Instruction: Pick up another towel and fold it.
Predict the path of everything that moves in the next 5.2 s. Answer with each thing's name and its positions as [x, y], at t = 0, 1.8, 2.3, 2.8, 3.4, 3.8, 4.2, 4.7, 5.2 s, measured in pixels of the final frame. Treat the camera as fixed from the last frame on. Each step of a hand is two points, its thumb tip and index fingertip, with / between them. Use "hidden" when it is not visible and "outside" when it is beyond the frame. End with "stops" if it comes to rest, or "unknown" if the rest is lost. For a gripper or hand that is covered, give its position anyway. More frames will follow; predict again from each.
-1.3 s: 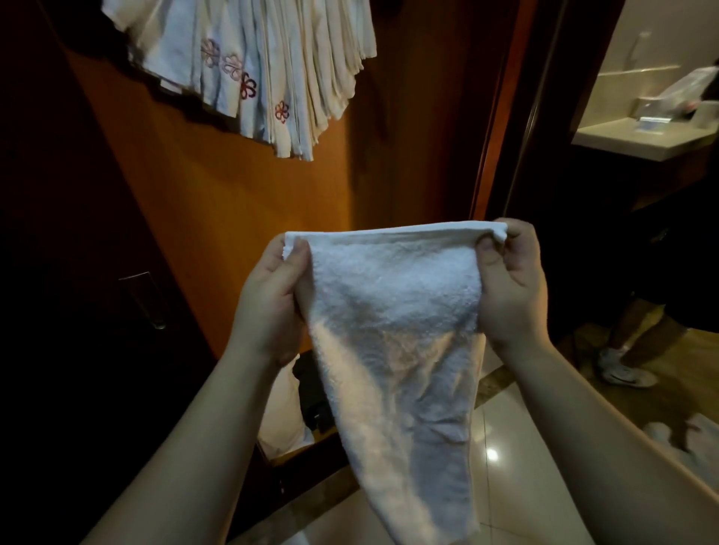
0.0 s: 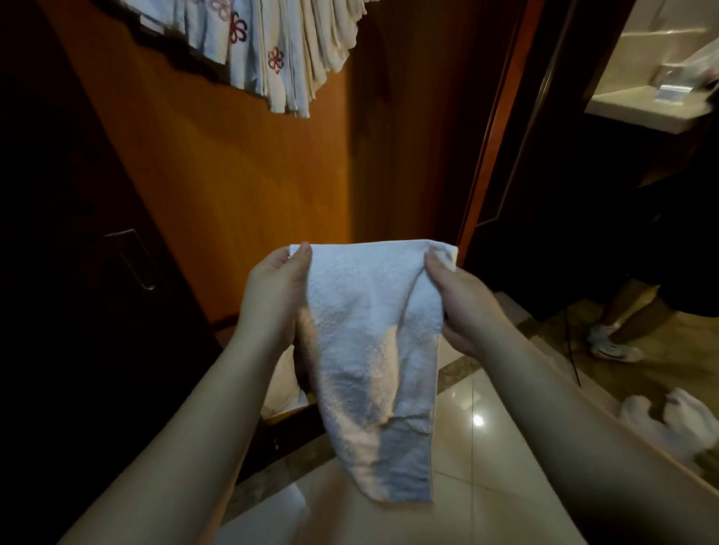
white towel with purple flower: [371, 376] [371, 412] [361, 402] [377, 385] [387, 351] [348, 319] [357, 302] [378, 273] [367, 262]
left hand: [308, 245]/[324, 255] [356, 332]/[364, 308] unknown
right hand: [423, 250]/[406, 264] [368, 332]/[359, 310] [350, 364]/[361, 287] [393, 299]/[376, 299] [424, 237]/[391, 228] [371, 321]/[366, 294] [373, 305]/[354, 271] [392, 249]/[400, 224] [400, 251]/[423, 224]

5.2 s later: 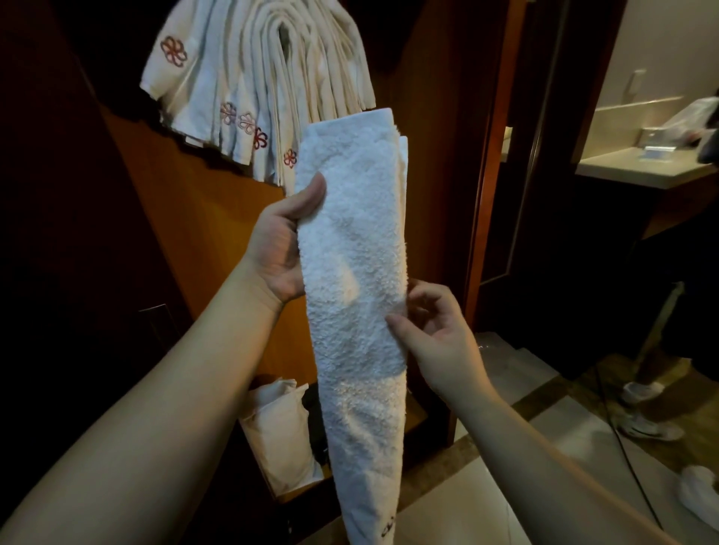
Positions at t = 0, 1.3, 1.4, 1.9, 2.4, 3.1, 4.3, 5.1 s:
white towel with purple flower: [355, 331] [363, 337] [370, 338] [390, 354] [412, 335] [416, 252] [435, 224] [400, 321]
left hand: [329, 184]/[369, 180] [304, 176]/[301, 187] [307, 177]/[305, 188] [335, 183]/[329, 194] [344, 251]/[369, 275] [428, 321]/[386, 275] [237, 271]/[212, 260] [262, 347]/[247, 290]
right hand: [386, 320]/[402, 297] [390, 345]/[378, 326] [396, 342]/[385, 324] [403, 394]/[381, 382] [423, 321]/[399, 316] [428, 218]/[409, 229] [507, 186]/[501, 197] [472, 294]/[457, 289]

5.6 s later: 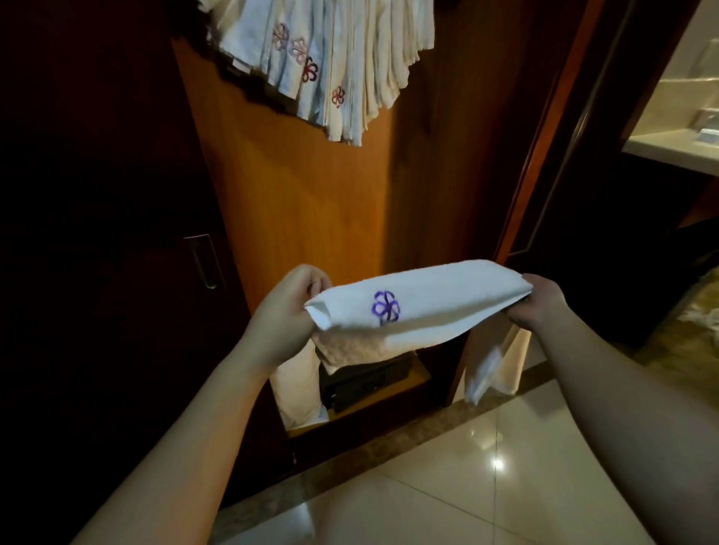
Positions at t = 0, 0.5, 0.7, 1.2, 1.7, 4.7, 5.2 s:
white towel with purple flower: [449, 294] [449, 275] [445, 275] [457, 274] [443, 240] outside outside
left hand: [332, 304]/[322, 300] [334, 298]/[348, 275] [323, 296]/[339, 300] [322, 334]/[315, 314] [353, 368]/[340, 348] outside unknown
right hand: [517, 278]/[495, 278] [514, 269]/[504, 260] [516, 274]/[495, 267] [522, 266]/[501, 255] [495, 238]/[471, 227] outside unknown

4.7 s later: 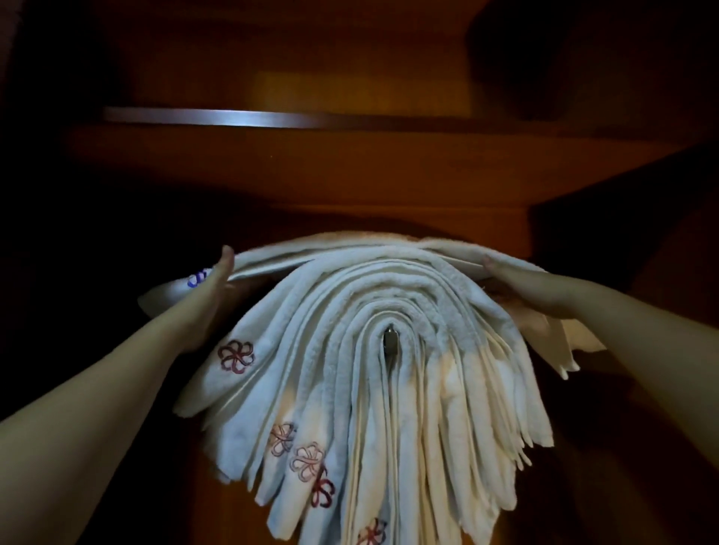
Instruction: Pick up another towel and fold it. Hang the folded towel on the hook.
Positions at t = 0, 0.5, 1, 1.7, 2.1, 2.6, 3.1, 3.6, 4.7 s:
white towel with purple flower: [376, 239] [467, 328] outside stops

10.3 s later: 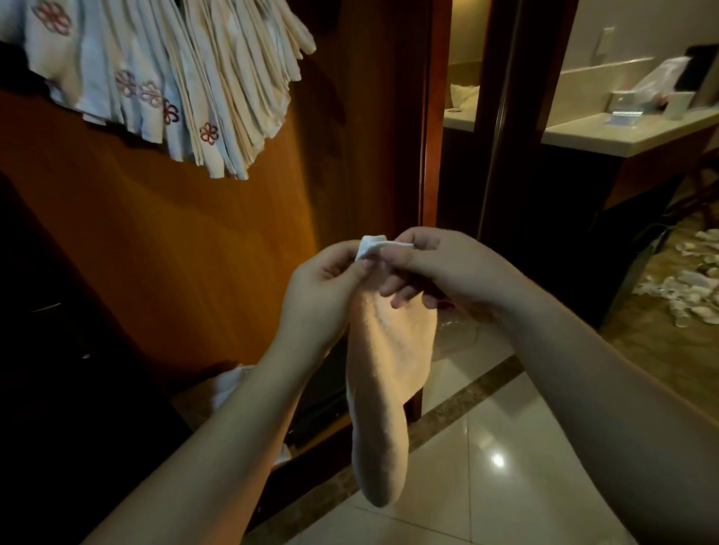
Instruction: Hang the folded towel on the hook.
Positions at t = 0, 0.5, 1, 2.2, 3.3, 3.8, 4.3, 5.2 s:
white towel with red flower: [384, 365] [352, 379] [363, 361] [369, 356] [356, 429] [363, 428] [376, 424] [354, 328]
left hand: [370, 255]/[385, 242] [294, 262]/[312, 254] [280, 262]/[294, 255] [308, 243]/[316, 237] [353, 360]/[353, 343] [361, 338]/[379, 342] [343, 310]/[379, 330] [323, 178]/[331, 186]
right hand: [377, 245]/[377, 255] [423, 278]/[436, 282] [430, 246]/[426, 248] [420, 262]/[408, 247] [364, 355]/[351, 354] unknown

